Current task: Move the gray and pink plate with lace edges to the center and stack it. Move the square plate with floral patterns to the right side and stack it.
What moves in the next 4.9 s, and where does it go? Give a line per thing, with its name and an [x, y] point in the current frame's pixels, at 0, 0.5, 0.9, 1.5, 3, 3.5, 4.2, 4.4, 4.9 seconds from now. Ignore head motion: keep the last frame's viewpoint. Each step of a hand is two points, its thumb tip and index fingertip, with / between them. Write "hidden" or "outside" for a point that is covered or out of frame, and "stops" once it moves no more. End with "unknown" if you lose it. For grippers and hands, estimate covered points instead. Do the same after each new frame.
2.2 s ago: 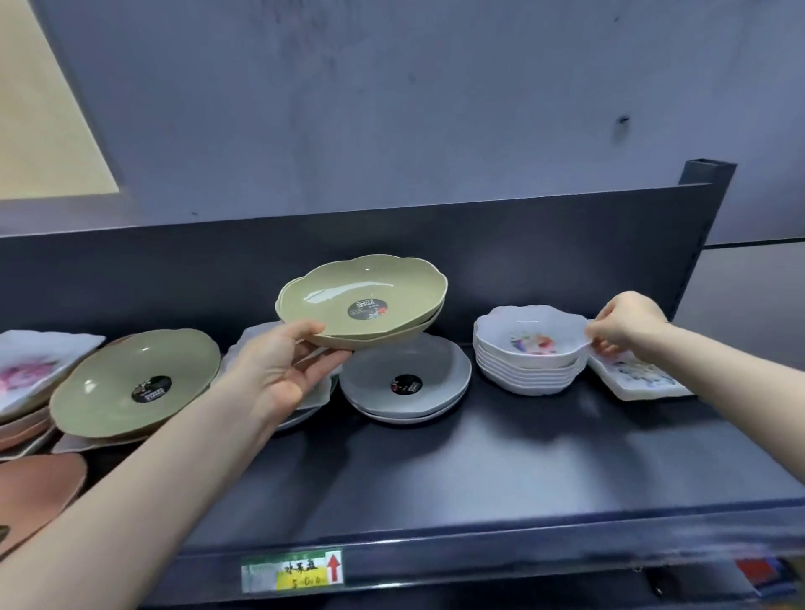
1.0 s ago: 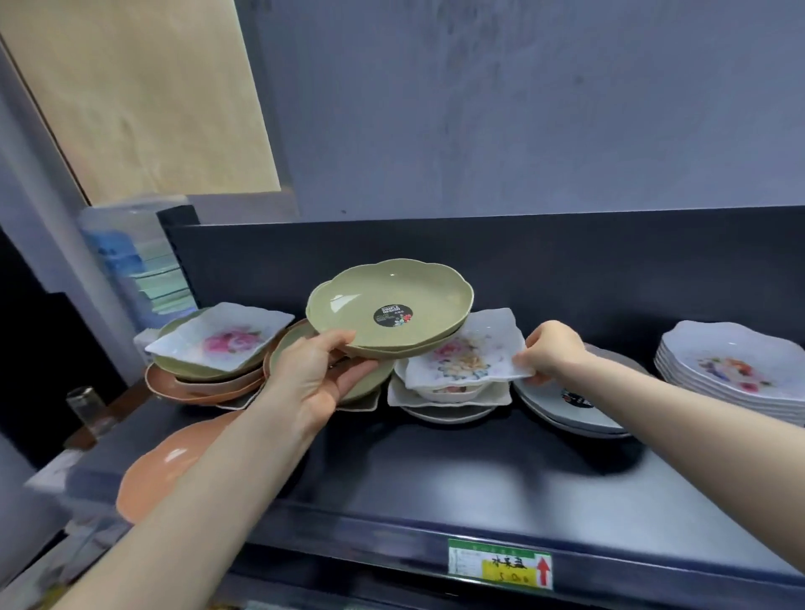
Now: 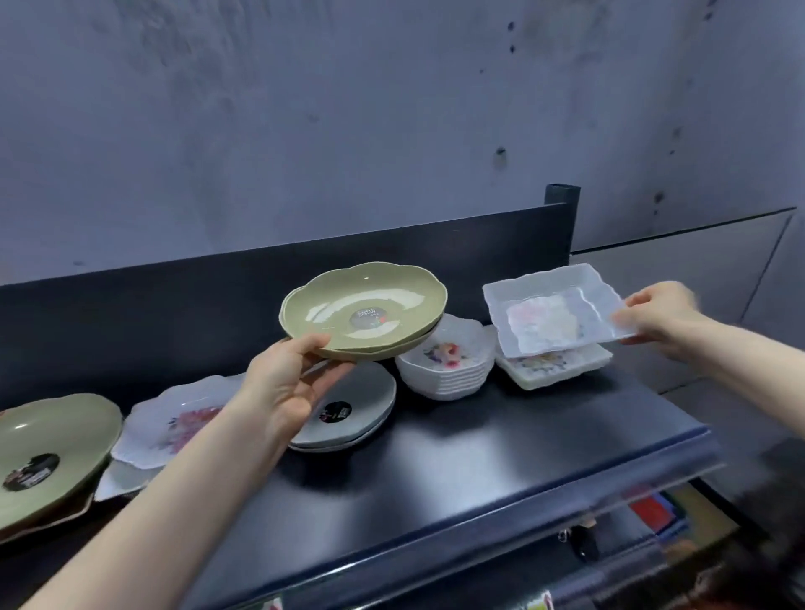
pair of green scalloped plates: [364, 309] [413, 317] [392, 334] [197, 386] [219, 353] [280, 341] [126, 384] [43, 411] outside
square plate with mixed flowers: [553, 311] [544, 343] [526, 351] stops
white scalloped bowl with pink and orange flowers: [182, 421] [182, 421] [182, 421] [182, 421] [428, 331] [443, 342] [437, 344] stops
square plate with mixed flowers: [126, 478] [126, 478] [126, 478] [126, 478] [126, 478] [126, 478] [126, 478] [126, 478] [121, 435]
left hand: [331, 341]/[331, 337] [386, 348]/[386, 342] [366, 368]/[365, 365] [155, 436]/[154, 431] [184, 390]/[184, 385] [250, 376]/[250, 374] [87, 434]/[75, 428] outside outside
right hand: [620, 327]/[617, 326] [605, 340]/[602, 343] [597, 325]/[598, 329] [389, 371]/[378, 380] [487, 331]/[481, 342] [498, 335]/[492, 344] [329, 385]/[320, 395] [283, 399]/[276, 413] [251, 391]/[246, 394]

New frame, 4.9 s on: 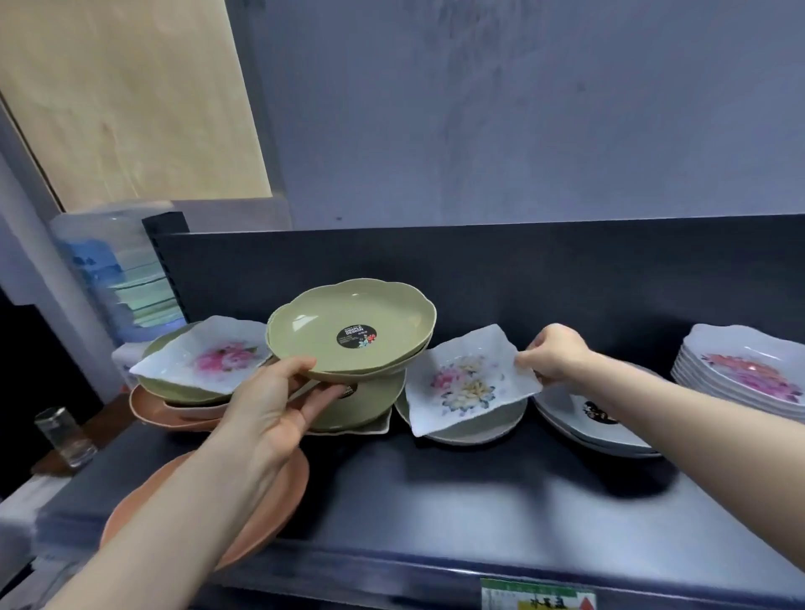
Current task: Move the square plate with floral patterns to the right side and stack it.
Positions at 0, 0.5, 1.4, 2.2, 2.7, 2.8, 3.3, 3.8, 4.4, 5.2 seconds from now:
pair of green scalloped plates: [352, 328] [513, 306] [758, 324] [706, 342] [414, 387] [319, 410] outside outside [70, 323] [396, 291]
square plate with mixed flowers: [468, 381] [699, 349] outside outside stops
square plate with pink roses: [211, 356] [211, 356] [211, 356] [211, 356] [211, 356] [211, 356] [211, 356] [211, 356] [222, 340] [567, 380]
left hand: [320, 362]/[315, 353] [476, 333]/[477, 328] [724, 356]/[718, 349] [679, 381]/[676, 374] [372, 448]/[365, 428] [264, 477]/[257, 456] outside outside [21, 357]/[29, 345] [355, 320]/[357, 315]
right hand: [529, 366]/[528, 369] [792, 357]/[789, 364] outside outside [595, 380]/[583, 371] [530, 387]/[518, 378] [291, 388]/[296, 387] [282, 324]/[281, 325] [292, 308]/[284, 309] [705, 405]/[696, 408]

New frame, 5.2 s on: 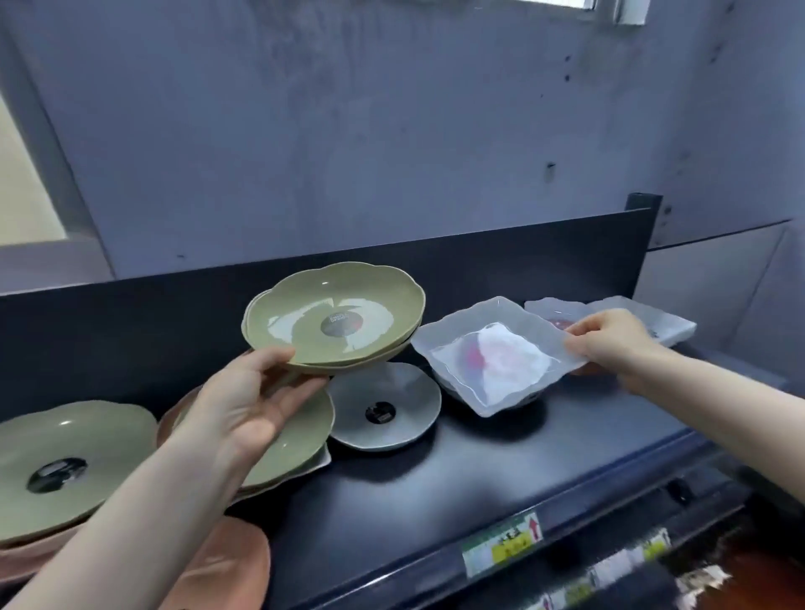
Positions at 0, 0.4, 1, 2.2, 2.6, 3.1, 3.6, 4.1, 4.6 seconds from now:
pair of green scalloped plates: [335, 316] [530, 314] [562, 286] [565, 309] [562, 376] [453, 576] outside outside outside
square plate with pink roses: [496, 355] [699, 351] [687, 310] [642, 324] stops
green scalloped plate: [287, 434] [287, 434] [287, 434] [287, 434] [287, 434] [287, 434] [287, 434] [272, 414] [67, 452]
left hand: [297, 353]/[299, 347] [529, 347]/[530, 339] [566, 302]/[564, 298] [584, 337]/[579, 332] [586, 426]/[573, 420] outside outside outside outside
right hand: [564, 350]/[560, 353] [777, 349]/[771, 349] [755, 312]/[745, 308] [646, 293]/[634, 294] [587, 334]/[574, 338] [482, 398]/[466, 408] [373, 411]/[350, 422] [324, 374]/[322, 377] [175, 406]/[167, 415]

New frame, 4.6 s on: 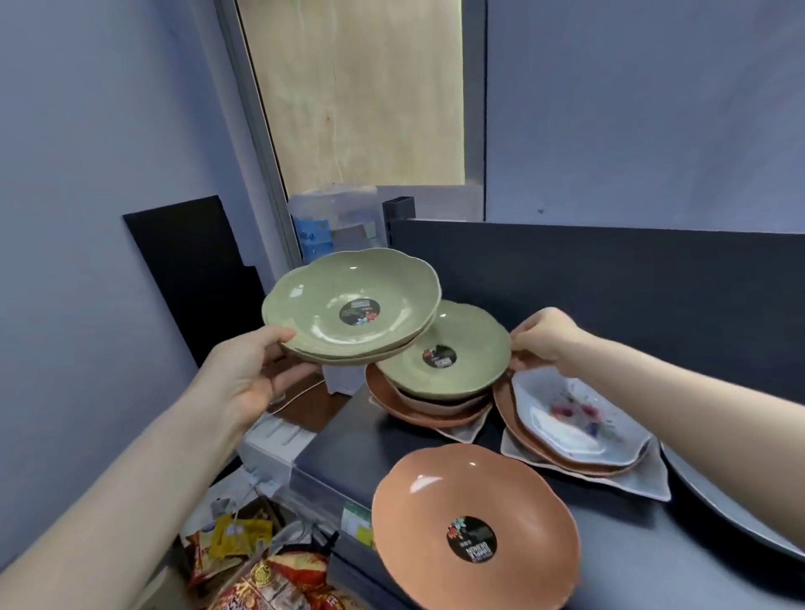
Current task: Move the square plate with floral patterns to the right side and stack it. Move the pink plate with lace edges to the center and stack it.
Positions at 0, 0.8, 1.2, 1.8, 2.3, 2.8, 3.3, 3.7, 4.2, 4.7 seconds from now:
pair of green scalloped plates: [353, 303] [442, 347] stops
green scalloped plate: [447, 348] [413, 383] [413, 383] hidden hidden hidden hidden hidden hidden hidden
white scalloped bowl with multicolored flowers: [579, 416] [584, 411] [598, 413] outside outside hidden outside outside outside outside
salmon-pink scalloped plate: [528, 434] [528, 434] [528, 434] [571, 410] [699, 368] outside outside outside outside outside
left hand: [298, 337]/[298, 333] [382, 332]/[385, 332] [430, 314]/[447, 304] [544, 345]/[564, 337] [677, 265]/[685, 274] outside outside outside outside outside
right hand: [519, 348]/[510, 353] [665, 428]/[666, 433] [693, 431]/[680, 433] outside outside unknown

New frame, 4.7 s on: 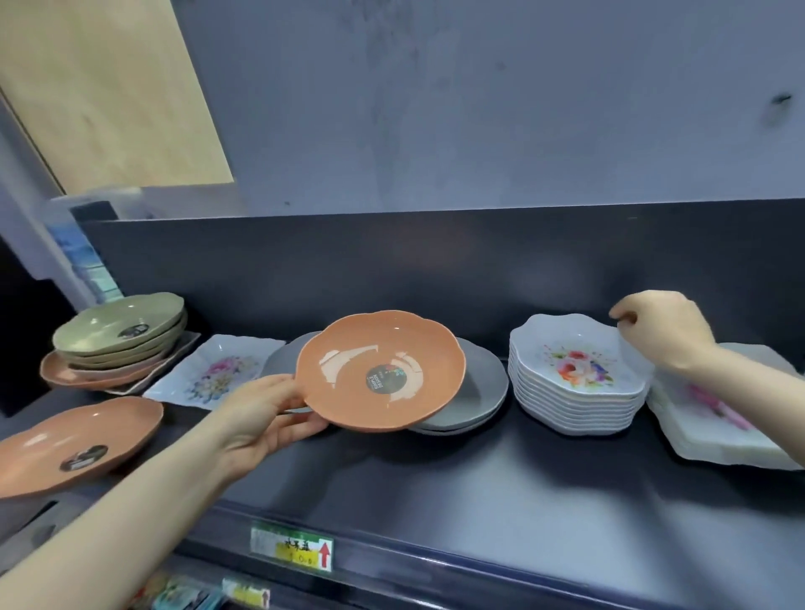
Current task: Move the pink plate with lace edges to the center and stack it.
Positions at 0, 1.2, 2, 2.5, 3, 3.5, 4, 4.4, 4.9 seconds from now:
salmon-pink scalloped plate: [381, 370] [172, 336] [269, 337] [155, 399] [99, 440] [125, 446] [279, 376] [324, 367] [321, 361]
salmon-pink scalloped plate: [73, 447] [73, 447] [73, 447] [73, 447] [73, 447] [70, 501] [247, 417] [298, 408] [316, 409]
gray scalloped plate: [287, 361] [324, 369] [430, 374] stops
square plate with mixed flowers: [216, 372] [216, 372] [216, 372] [220, 371] [223, 369] [246, 359] [348, 364] [438, 398] [647, 489]
left hand: [319, 395]/[327, 384] [99, 353]/[97, 349] [201, 358]/[201, 355] [38, 433]/[47, 425] outside/[1, 434] [24, 452]/[47, 430] [207, 402]/[219, 388] [261, 385]/[268, 377] [510, 482]/[524, 457]
right hand: [639, 319]/[613, 316] [368, 334]/[359, 335] [464, 403]/[467, 379] [207, 402]/[198, 385] [234, 384]/[231, 375] [256, 376]/[249, 374] [350, 404]/[348, 400] [459, 460]/[464, 455] outside/[765, 559]

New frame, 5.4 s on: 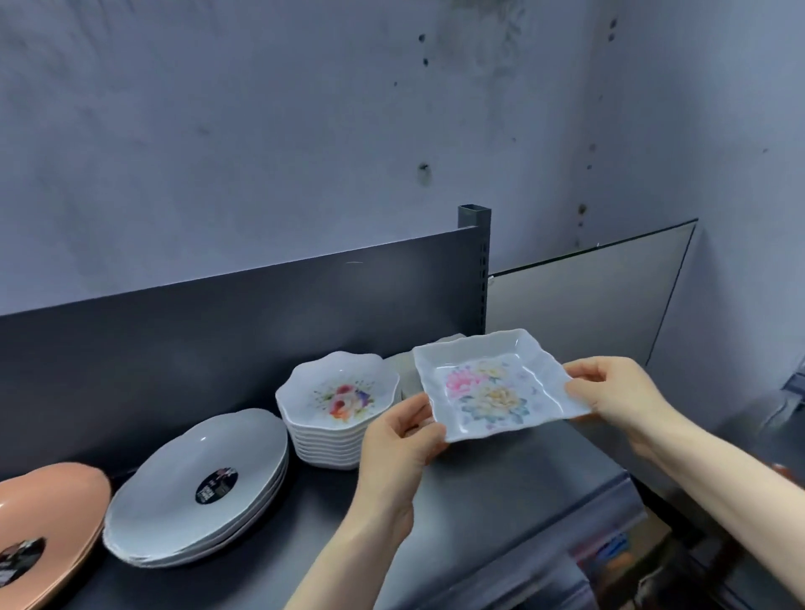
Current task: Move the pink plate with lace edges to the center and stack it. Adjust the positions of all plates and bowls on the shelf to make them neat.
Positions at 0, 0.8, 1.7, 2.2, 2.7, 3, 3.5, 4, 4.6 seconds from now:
square plate with mixed flowers: [494, 385] [448, 369] stops
left hand: [446, 439]/[466, 400] [395, 413]/[387, 378] outside unknown
right hand: [575, 395]/[549, 383] [506, 352]/[487, 347] outside/[164, 584] outside outside outside outside outside outside

